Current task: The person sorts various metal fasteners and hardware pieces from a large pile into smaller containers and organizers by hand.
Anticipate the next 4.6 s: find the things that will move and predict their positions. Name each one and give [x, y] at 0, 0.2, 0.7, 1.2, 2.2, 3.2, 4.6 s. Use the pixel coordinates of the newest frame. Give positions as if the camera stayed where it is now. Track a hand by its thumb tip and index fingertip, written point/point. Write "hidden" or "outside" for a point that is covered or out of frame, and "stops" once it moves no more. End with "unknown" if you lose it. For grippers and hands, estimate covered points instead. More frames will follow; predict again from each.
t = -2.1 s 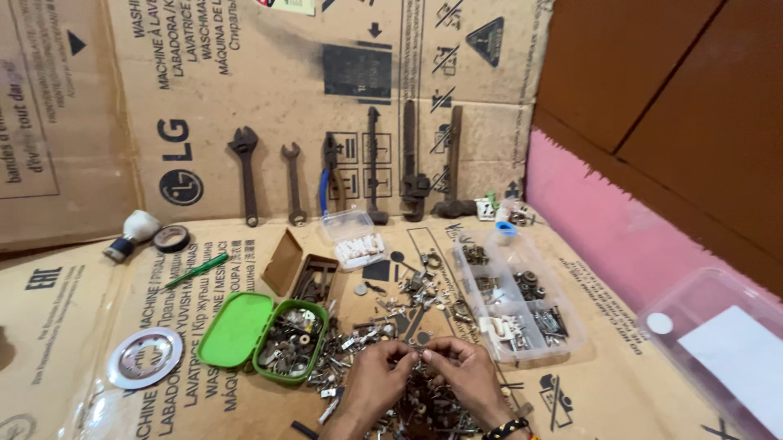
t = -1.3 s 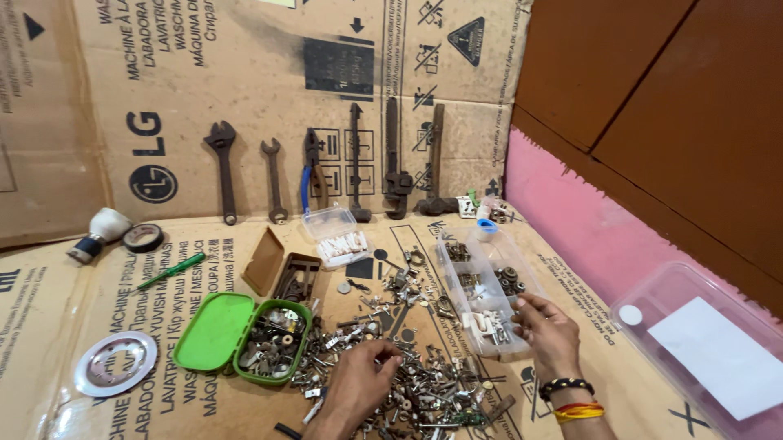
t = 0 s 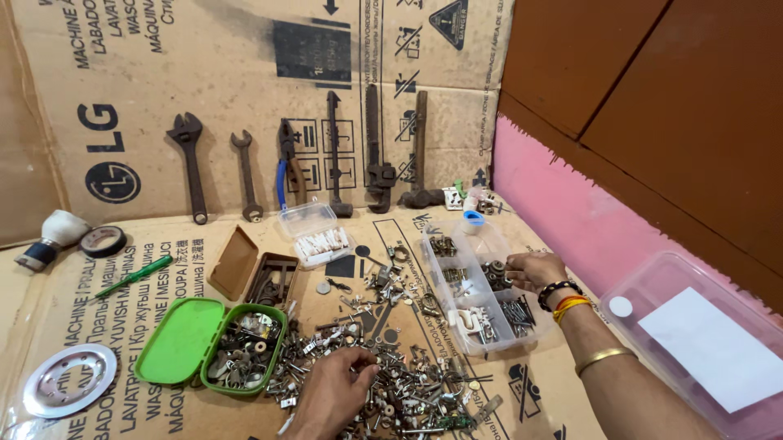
left hand: [371, 371]/[371, 361] [374, 369]/[372, 361] [367, 365]/[368, 355] [366, 371]/[366, 359] [376, 361]/[373, 360] [372, 353]/[372, 354] [364, 356]/[365, 347]
right hand: [511, 258]/[508, 259] [495, 255]/[494, 255] [440, 308]/[436, 304] [397, 371]/[399, 366] [393, 353]/[382, 357] [385, 353]/[379, 345] [409, 359]/[406, 354]

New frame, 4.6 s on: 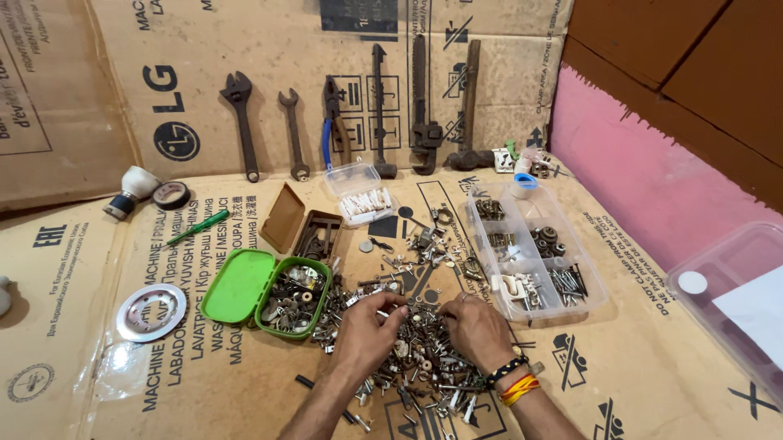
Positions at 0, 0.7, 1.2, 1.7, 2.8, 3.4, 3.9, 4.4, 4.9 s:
small metal nut: hidden [409, 317] [411, 319] [428, 304] [525, 266] hidden hidden hidden hidden
left hand: [402, 312]/[403, 304] [409, 323]/[406, 321] [411, 324]/[409, 323] [409, 322]/[409, 322] [407, 323]/[413, 317] [408, 319]/[411, 310] [399, 317]/[401, 308] [407, 321]/[408, 311] [406, 326]/[406, 317]
right hand: [446, 318]/[444, 314] [414, 320]/[412, 311] [420, 321]/[415, 318] [441, 300]/[435, 297] [533, 274]/[525, 265] [549, 208]/[545, 207] [474, 296]/[472, 289] [454, 303]/[452, 304] [463, 285]/[450, 276]

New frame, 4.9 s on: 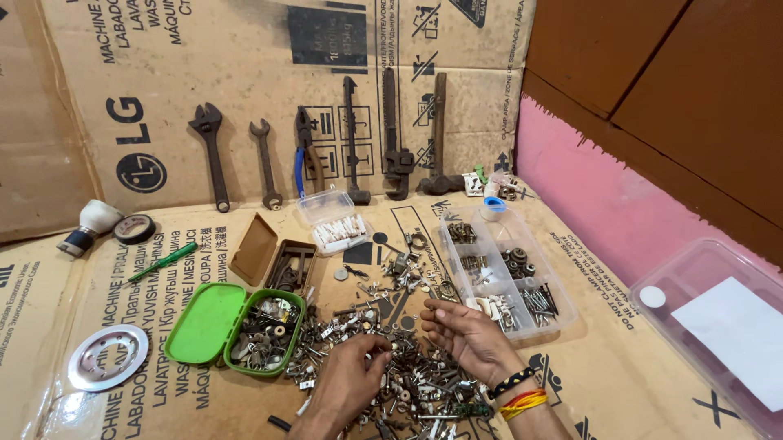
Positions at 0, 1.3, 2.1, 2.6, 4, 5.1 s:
small metal screw: [431, 306] [463, 307] [432, 346] [409, 342] [399, 336] [391, 338]
left hand: [387, 358]/[387, 349] [382, 355]/[379, 330] [383, 354]/[380, 335] [397, 357]/[396, 354] [387, 356]/[381, 341] [390, 344]/[388, 349]
right hand: [442, 313]/[428, 304] [466, 312]/[464, 304] [442, 345]/[439, 342] [419, 337]/[413, 332] [409, 331]/[404, 326] [401, 343]/[396, 338]

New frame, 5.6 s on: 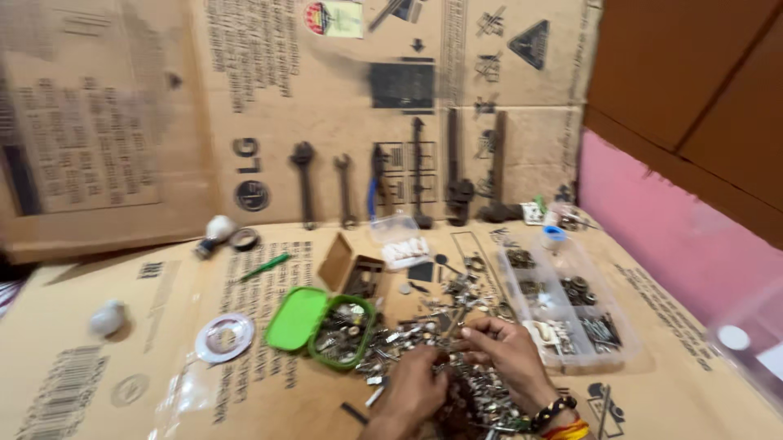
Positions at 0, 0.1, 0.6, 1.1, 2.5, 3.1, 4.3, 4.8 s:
small metal screw: [461, 330] [443, 328] hidden hidden hidden hidden hidden hidden
left hand: [445, 369]/[440, 357] [448, 380]/[446, 351] [425, 374]/[423, 351] [424, 317]/[417, 301] [434, 345]/[425, 322] [420, 329]/[414, 316] [422, 359]/[422, 345] [428, 361]/[427, 345]
right hand: [465, 331]/[461, 330] [446, 330]/[444, 329] [443, 307]/[442, 307] [442, 353]/[440, 349] [412, 244]/[411, 234] [414, 234]/[417, 227] [477, 336]/[470, 329] [466, 322]/[452, 310]

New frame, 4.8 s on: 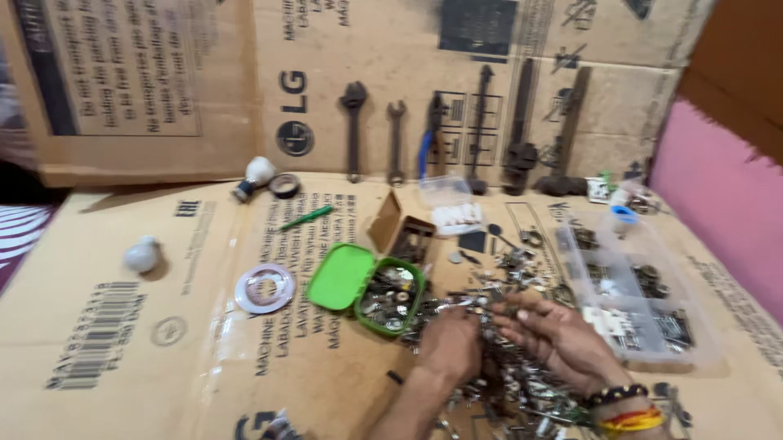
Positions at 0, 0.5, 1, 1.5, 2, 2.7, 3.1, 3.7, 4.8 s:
long silver screw: hidden hidden hidden hidden [486, 330] [490, 329] [492, 332] [488, 333] [644, 277]
left hand: [468, 347]/[467, 330] [452, 331]/[454, 324] [443, 346]/[454, 339] [454, 349]/[459, 342] [473, 332]/[472, 332] [482, 333]/[473, 331] [480, 338]/[475, 334] [482, 334]/[473, 327] [475, 334]/[475, 317]
right hand: [519, 313]/[501, 298] [471, 273]/[461, 262] [501, 348]/[495, 338] [488, 368]/[482, 356] [512, 332]/[507, 328] [505, 341]/[500, 330] [515, 336]/[513, 330] [500, 346]/[501, 340] [640, 276]/[631, 262]

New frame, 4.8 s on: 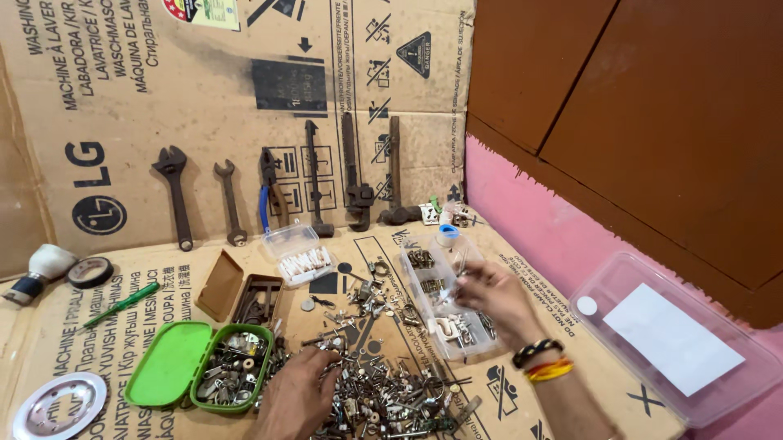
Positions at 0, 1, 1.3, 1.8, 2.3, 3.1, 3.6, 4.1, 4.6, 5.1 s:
long silver screw: [466, 279] [509, 271] [507, 273] [495, 282] [480, 302] hidden hidden hidden hidden hidden
long dark screw: hidden hidden hidden hidden hidden hidden [517, 272] [517, 289] [491, 308] hidden
left hand: [336, 374]/[336, 355] [349, 381]/[327, 338] [349, 379]/[327, 336] [348, 383]/[326, 340] [349, 382]/[327, 336] [350, 382]/[328, 337] [339, 383]/[322, 340] stops
right hand: [462, 279]/[456, 268] [505, 278]/[504, 266] [508, 283]/[508, 275] [495, 293]/[493, 288] [480, 307]/[482, 303] [480, 313]/[480, 301] [515, 285]/[516, 281] [517, 289]/[518, 286] [495, 317]/[496, 310] [409, 347]/[407, 340]

